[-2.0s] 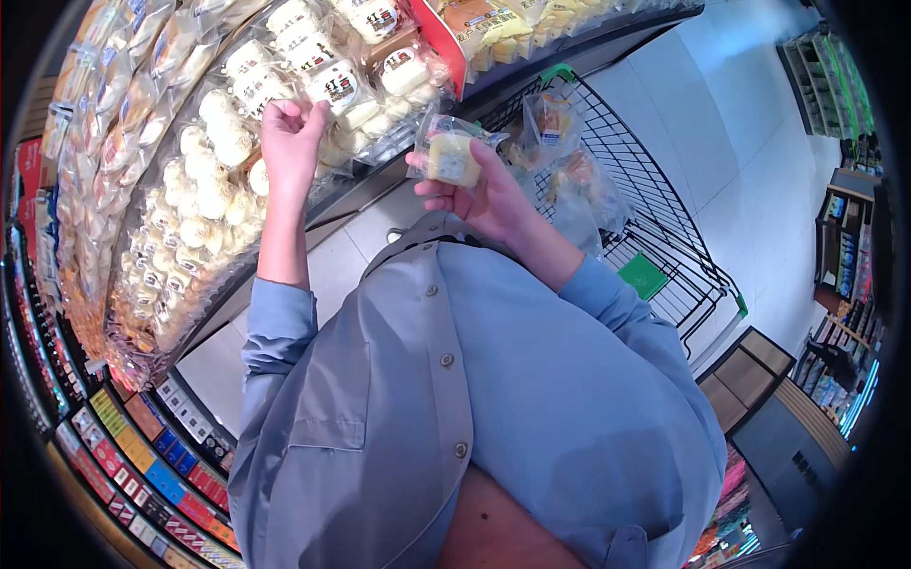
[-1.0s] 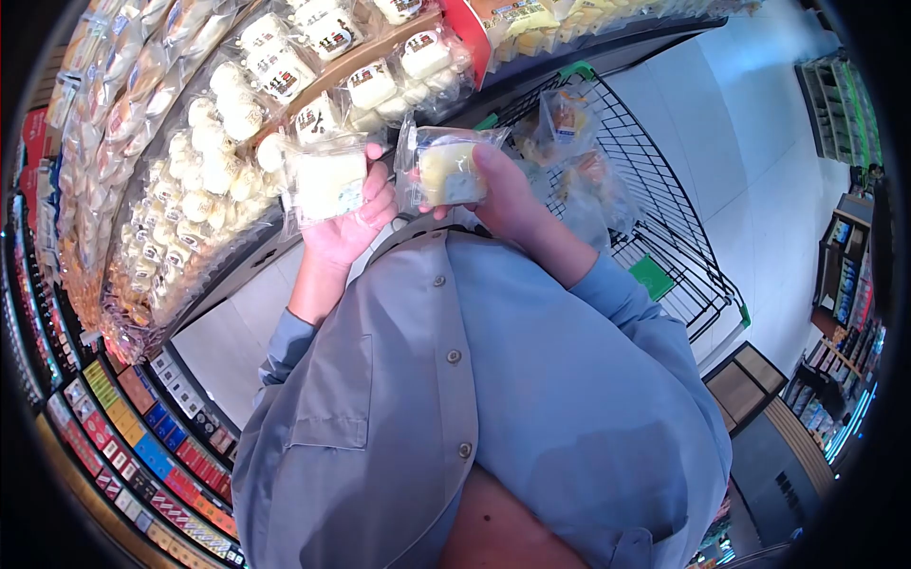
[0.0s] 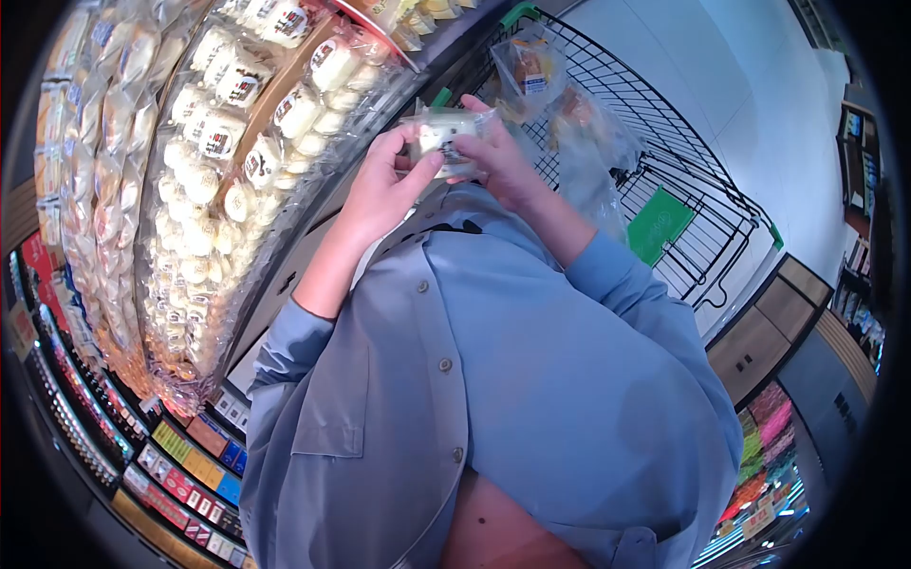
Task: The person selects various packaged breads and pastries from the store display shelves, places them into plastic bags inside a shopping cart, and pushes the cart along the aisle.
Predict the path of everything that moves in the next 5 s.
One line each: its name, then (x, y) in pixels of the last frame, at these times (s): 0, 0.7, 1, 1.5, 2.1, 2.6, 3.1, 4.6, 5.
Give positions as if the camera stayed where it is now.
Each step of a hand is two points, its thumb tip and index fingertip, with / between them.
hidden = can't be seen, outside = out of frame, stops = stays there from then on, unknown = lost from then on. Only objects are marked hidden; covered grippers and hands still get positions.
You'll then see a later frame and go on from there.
wrapped white cake with red and black lettering: (443, 142) (532, 187) (511, 180) (521, 140) (517, 136) hidden hidden hidden hidden
clear plastic bag of white pastries: (518, 139) (510, 144) (508, 142) (506, 158) (496, 135) (491, 142) (480, 137) hidden hidden
left hand: (433, 157)/(427, 132) (483, 144)/(471, 137) (477, 125)/(476, 125) (483, 159)/(477, 152) (459, 121)/(454, 123) (460, 136)/(450, 125) (355, 191)/(363, 169) (62, 114)/(56, 121) (25, 190)/(26, 189)
right hand: (457, 139)/(464, 104) (556, 170)/(530, 157) (525, 163)/(511, 168) (530, 133)/(527, 133) (507, 140)/(542, 118) (504, 155)/(525, 140) (465, 153)/(472, 148) (353, 204)/(370, 206) (325, 196)/(332, 200)

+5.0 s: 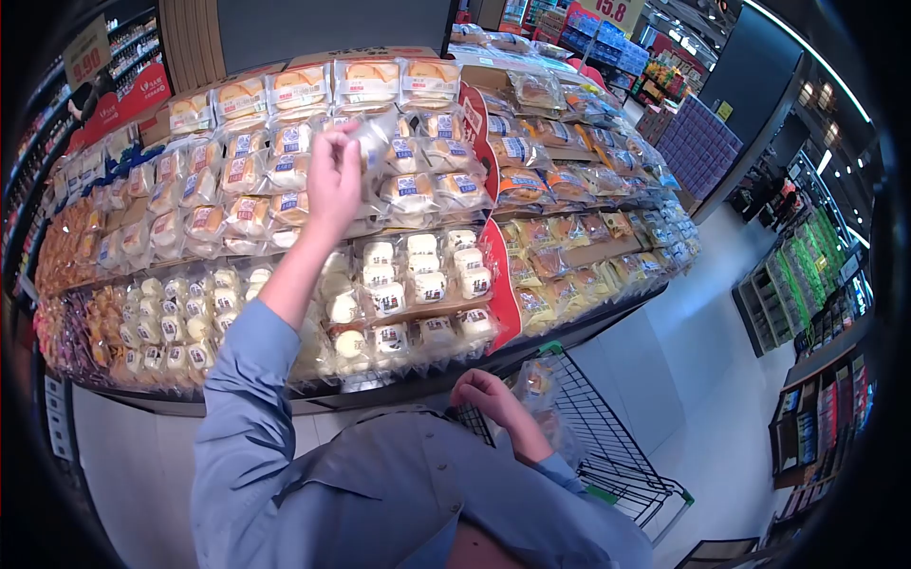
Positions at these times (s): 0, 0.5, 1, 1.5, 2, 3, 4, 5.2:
pale bread packet with blue label: (366, 141) (452, 337) (451, 356) (330, 350) (245, 356) (232, 343) (249, 338) (265, 317)
brown bread packet with blue label: (404, 154) (404, 154) (404, 154) (404, 154) (404, 154) (398, 145) (227, 320) (294, 303)
left hand: (354, 144)/(350, 144) (467, 384)/(471, 372) (435, 345)/(419, 321) (323, 356)/(322, 339) (231, 363)/(243, 351) (216, 350)/(227, 338) (247, 331)/(269, 323) (257, 326)/(263, 310)
right hand: (459, 389)/(456, 393) (493, 345)/(456, 339) (476, 342)/(445, 334) (356, 268)/(352, 250) (283, 174)/(307, 149) (393, 160)/(404, 151) (286, 361)/(291, 349) (349, 293)/(320, 293)

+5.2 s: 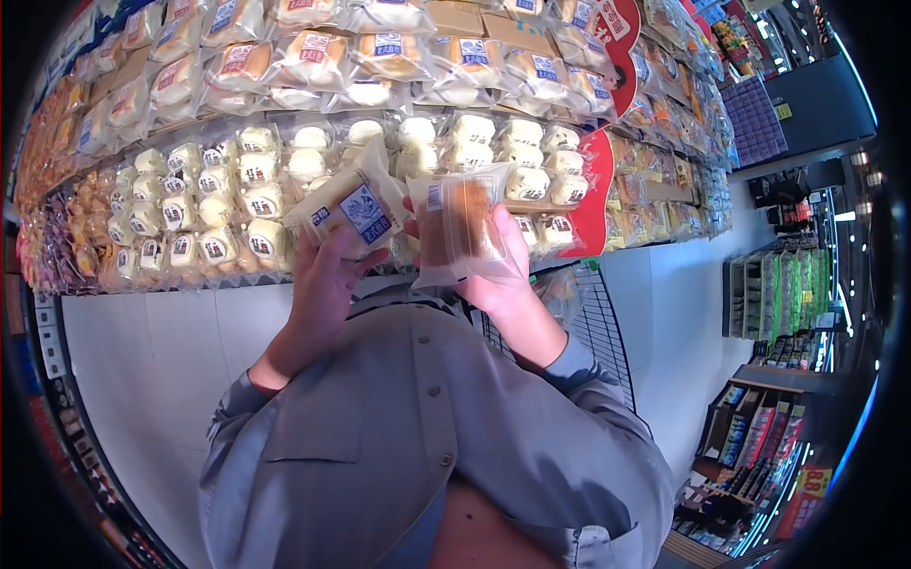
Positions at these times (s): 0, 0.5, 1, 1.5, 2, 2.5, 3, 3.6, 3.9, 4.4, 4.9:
pale bread packet with blue label: (349, 212) (417, 224) (541, 287) (584, 297) (582, 298) (578, 303) (569, 317) (538, 325) hidden hidden hidden
brown bread packet with blue label: (461, 225) (538, 258) (684, 310) (603, 348) (580, 350) (568, 316) (587, 320) hidden hidden hidden hidden
left hand: (340, 228)/(341, 199) (423, 262)/(398, 206) (539, 321)/(534, 256) (582, 317)/(579, 292) (581, 319)/(577, 296) (575, 324)/(574, 301) (565, 333)/(567, 307) (529, 331)/(544, 322) (523, 333)/(529, 331) (531, 319)/(532, 309) (509, 312)/(503, 308)
right hand: (504, 203)/(436, 185) (533, 234)/(479, 225) (615, 299)/(574, 264) (561, 338)/(548, 334) (531, 341)/(530, 338) (518, 326)/(525, 323) (533, 328)/(534, 331) (541, 344)/(533, 345) (541, 345)/(532, 346) (536, 349)/(527, 350) (534, 357)/(527, 357)

